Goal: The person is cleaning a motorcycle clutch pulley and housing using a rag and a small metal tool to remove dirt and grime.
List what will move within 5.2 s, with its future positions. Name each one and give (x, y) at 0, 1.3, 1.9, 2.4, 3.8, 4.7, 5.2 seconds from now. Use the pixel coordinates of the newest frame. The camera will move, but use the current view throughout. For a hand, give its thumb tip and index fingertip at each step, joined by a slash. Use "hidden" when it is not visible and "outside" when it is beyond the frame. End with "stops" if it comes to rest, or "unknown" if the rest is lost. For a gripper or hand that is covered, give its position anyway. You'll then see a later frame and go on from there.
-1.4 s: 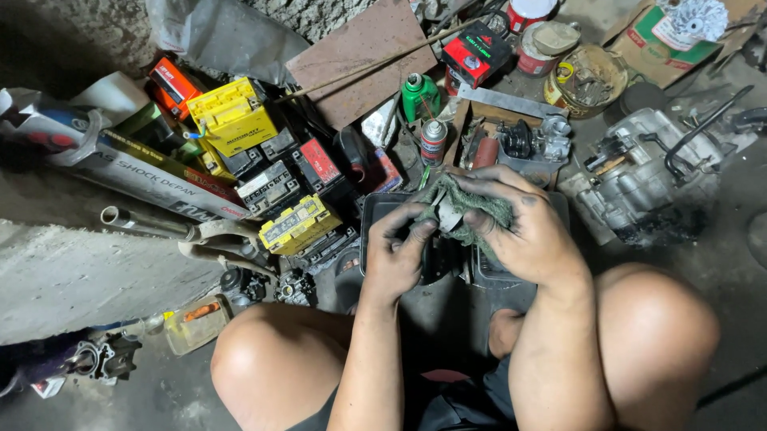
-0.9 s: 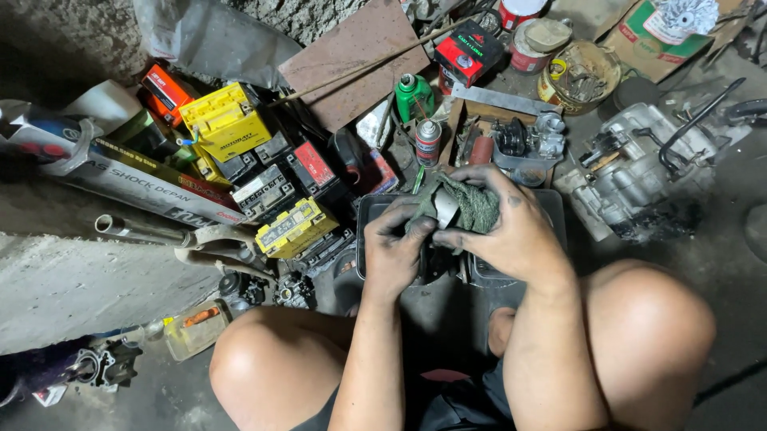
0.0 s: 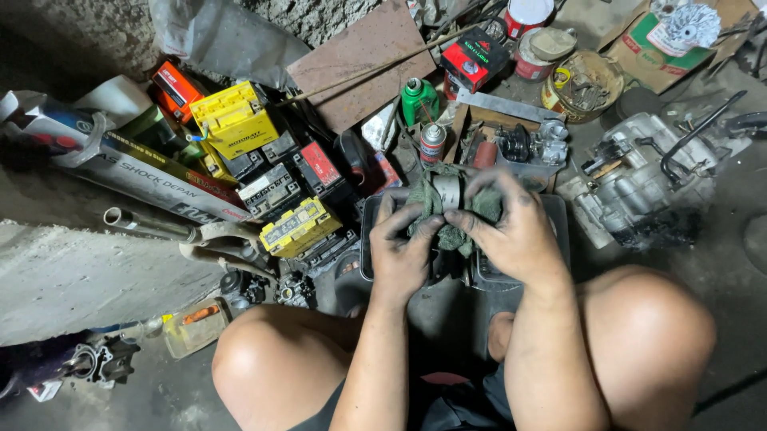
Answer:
dark green rag: (455, 221) (460, 205) (496, 241) (482, 223) (472, 203) (440, 249) (445, 228)
flanged metal pulley sleeve: (446, 194) hidden (487, 208) (425, 191) (438, 190) (411, 193) (415, 192)
left hand: (448, 217)/(441, 211) (440, 215)/(433, 201) (457, 227)/(444, 170) (410, 199)/(408, 185) (452, 212)/(421, 176) (399, 203)/(376, 167) (406, 196)/(390, 181)
right hand: (448, 219)/(467, 196) (492, 168)/(483, 170) (514, 183)/(484, 178) (472, 251)/(479, 182) (484, 206)/(483, 184) (440, 237)/(428, 215) (436, 227)/(425, 220)

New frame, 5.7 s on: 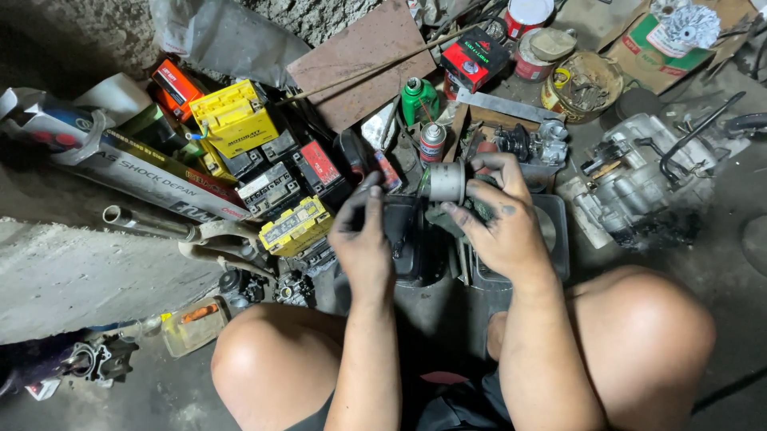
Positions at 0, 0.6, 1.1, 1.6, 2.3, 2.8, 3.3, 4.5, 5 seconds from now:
dark green rag: (461, 218) (448, 232) (446, 241) (451, 228) (451, 220) (458, 230) (451, 241) (475, 193) (442, 232)
flanged metal pulley sleeve: (446, 183) (440, 189) (424, 207) (420, 208) (421, 211) (427, 218) (427, 220) (394, 215) (404, 211)
left hand: (376, 191)/(383, 191) (357, 197)/(319, 179) (430, 227)/(409, 181) (423, 220)/(405, 195) (426, 219)/(407, 197) (443, 242)/(417, 195) (437, 247)/(416, 195) (359, 199)/(394, 210) (412, 217)/(405, 192)
right hand: (447, 203)/(450, 197) (442, 210)/(443, 196) (423, 236)/(424, 216) (420, 240)/(418, 216) (419, 241)/(422, 229) (425, 253)/(411, 227) (422, 250)/(414, 224) (480, 205)/(474, 189) (428, 246)/(416, 234)

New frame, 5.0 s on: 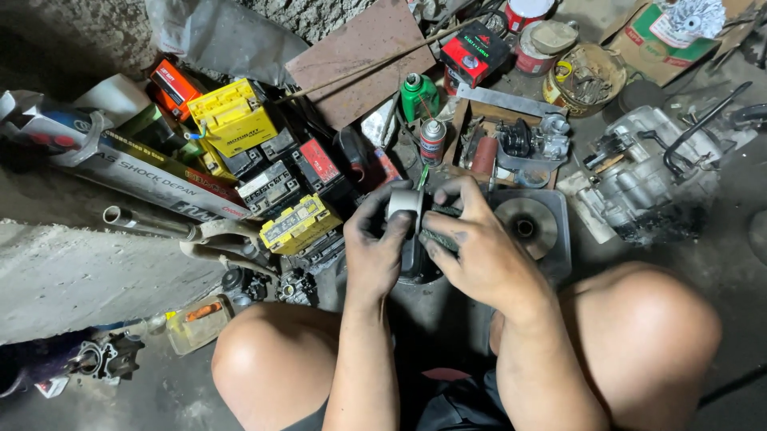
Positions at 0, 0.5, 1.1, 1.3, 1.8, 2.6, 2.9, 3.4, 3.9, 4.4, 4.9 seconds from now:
dark green rag: (443, 230) (440, 229) (437, 280) (435, 260) (435, 270) (438, 261) (446, 193) (469, 188) (440, 210) (459, 203) (464, 195)
flanged metal pulley sleeve: (405, 208) (408, 209) (415, 217) (415, 217) (424, 216) (414, 210) (411, 208) (388, 207) (411, 224) (431, 218) (433, 201)
left hand: (413, 214)/(406, 189) (416, 215)/(402, 178) (431, 240)/(412, 187) (431, 235)/(406, 191) (422, 239)/(407, 188) (422, 243)/(393, 169) (419, 226)/(400, 188) (356, 194)/(388, 199) (422, 223)/(415, 201) (434, 232)/(409, 175) (452, 226)/(406, 181)
right hand: (429, 244)/(417, 231) (427, 237)/(412, 225) (450, 239)/(435, 233) (440, 245)/(422, 241) (446, 237)/(428, 236) (433, 225)/(424, 241) (440, 221)/(429, 238) (483, 177)/(477, 156) (435, 225)/(422, 213) (443, 205)/(459, 197) (440, 195)/(463, 194)

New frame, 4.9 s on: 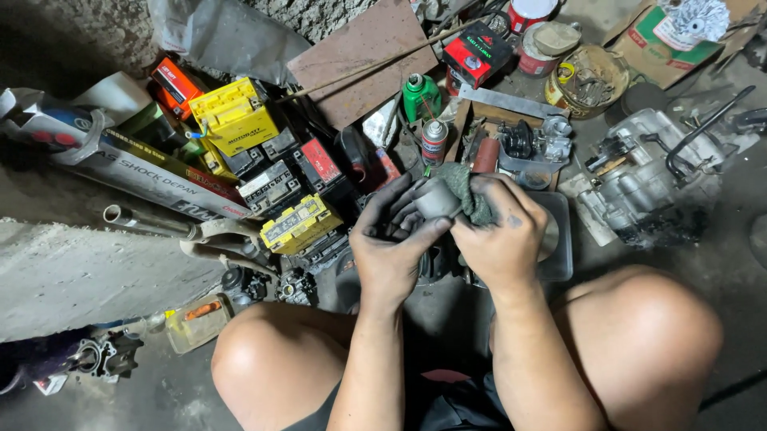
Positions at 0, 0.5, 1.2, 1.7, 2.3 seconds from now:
left hand: (455, 225)/(409, 179) (458, 222)/(423, 181) (456, 212)/(429, 186) (425, 213)/(421, 188) (420, 215)/(417, 179)
right hand: (443, 194)/(467, 193) (466, 181)/(471, 190) (440, 183)/(466, 181) stops

